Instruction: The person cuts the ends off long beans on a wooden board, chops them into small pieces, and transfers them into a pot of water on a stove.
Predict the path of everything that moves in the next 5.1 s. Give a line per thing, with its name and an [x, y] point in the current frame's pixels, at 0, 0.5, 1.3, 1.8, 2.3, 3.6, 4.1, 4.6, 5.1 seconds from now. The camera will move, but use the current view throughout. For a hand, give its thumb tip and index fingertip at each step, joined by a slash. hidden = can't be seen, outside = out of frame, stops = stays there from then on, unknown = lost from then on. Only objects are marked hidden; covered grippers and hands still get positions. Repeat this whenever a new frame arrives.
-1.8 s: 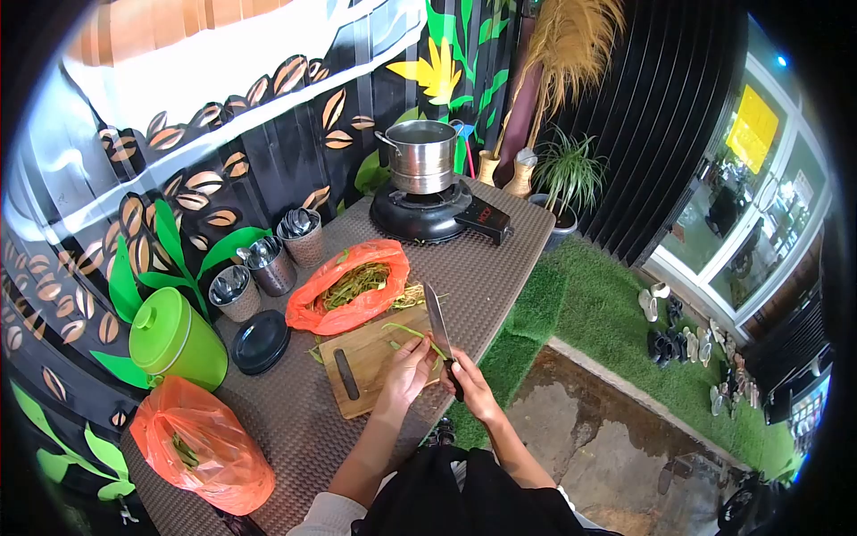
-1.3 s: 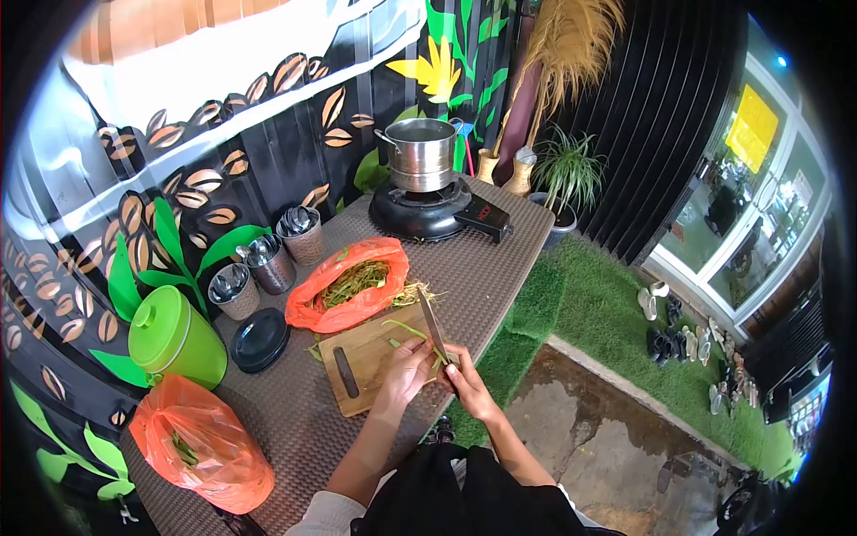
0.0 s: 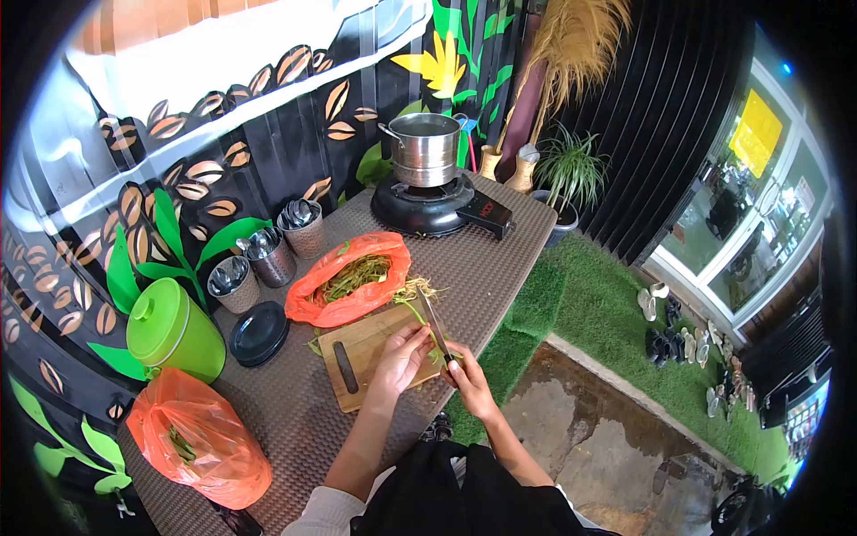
long green bean stalk: [424, 327] [430, 331] [433, 338] [435, 341] [436, 345] [438, 349] stops
left hand: [422, 328]/[425, 322] [427, 332]/[430, 328] [426, 331]/[430, 328] [425, 329]/[430, 327] [430, 335]/[436, 336] [424, 331]/[428, 328] [429, 336]/[433, 334] [428, 335]/[430, 329] [432, 338]/[435, 334]

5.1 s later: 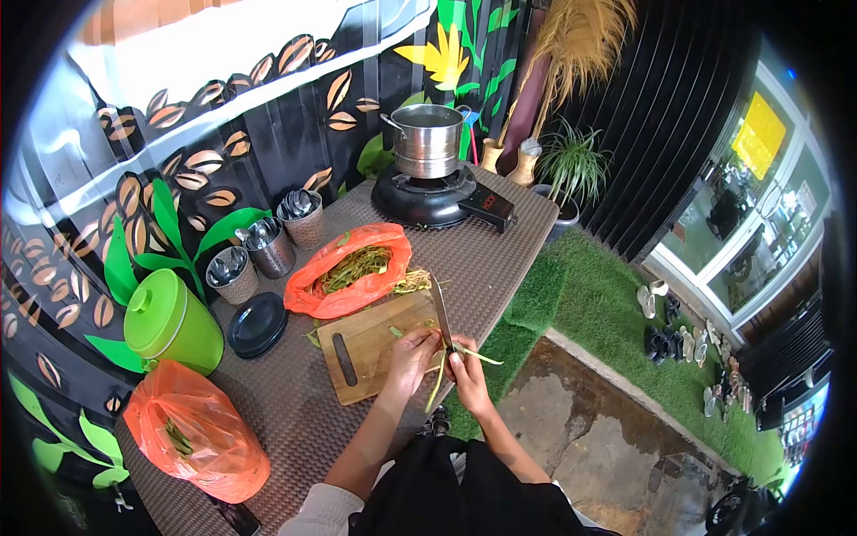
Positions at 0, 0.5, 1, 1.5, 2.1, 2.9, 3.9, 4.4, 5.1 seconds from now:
kitchen knife with black handle: [443, 327] [440, 325] [443, 326] [431, 325] [383, 348] [446, 346] [439, 352] [437, 352] [429, 344]
long green bean stalk: [443, 347] [442, 346] [446, 346] [446, 341] [417, 341] [405, 327] [412, 351] stops
long green bean stalk: hidden hidden hidden [410, 383] [372, 359] stops
left hand: [433, 331]/[436, 326] [435, 334]/[441, 334] [432, 330]/[438, 328] [426, 330]/[431, 328] [356, 330]/[353, 324] [405, 328]/[403, 324] [418, 351]/[419, 347] stops
right hand: [451, 351]/[449, 336] [449, 351]/[445, 336] [451, 350]/[446, 334] [438, 342]/[440, 328] [397, 350]/[398, 364] [451, 370]/[457, 361] [447, 372]/[453, 357] [443, 371]/[453, 365] [434, 363]/[444, 359]

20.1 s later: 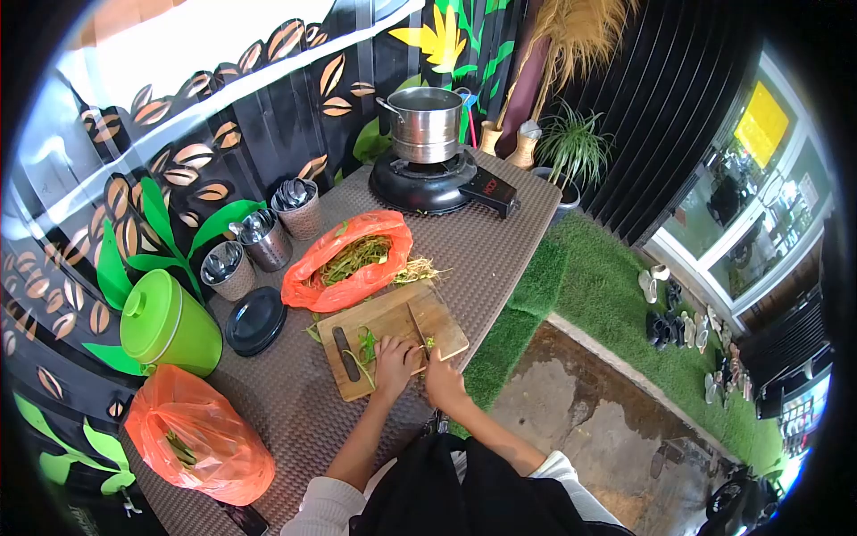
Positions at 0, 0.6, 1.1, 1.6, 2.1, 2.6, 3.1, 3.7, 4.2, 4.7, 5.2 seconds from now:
long green bean stalk: [362, 370] [362, 370] [362, 370] [362, 370] [362, 370] [362, 370] [362, 370] [362, 370] [362, 370] [369, 390] [405, 364]
left hand: [415, 345]/[415, 342] [415, 347]/[414, 344] [416, 348]/[417, 345] [417, 345]/[413, 341] [414, 347]/[408, 345] [415, 347]/[411, 342] [416, 347]/[414, 343] [415, 346]/[413, 344] [407, 337]/[405, 336] [365, 384]/[372, 379] [405, 360]/[402, 355]

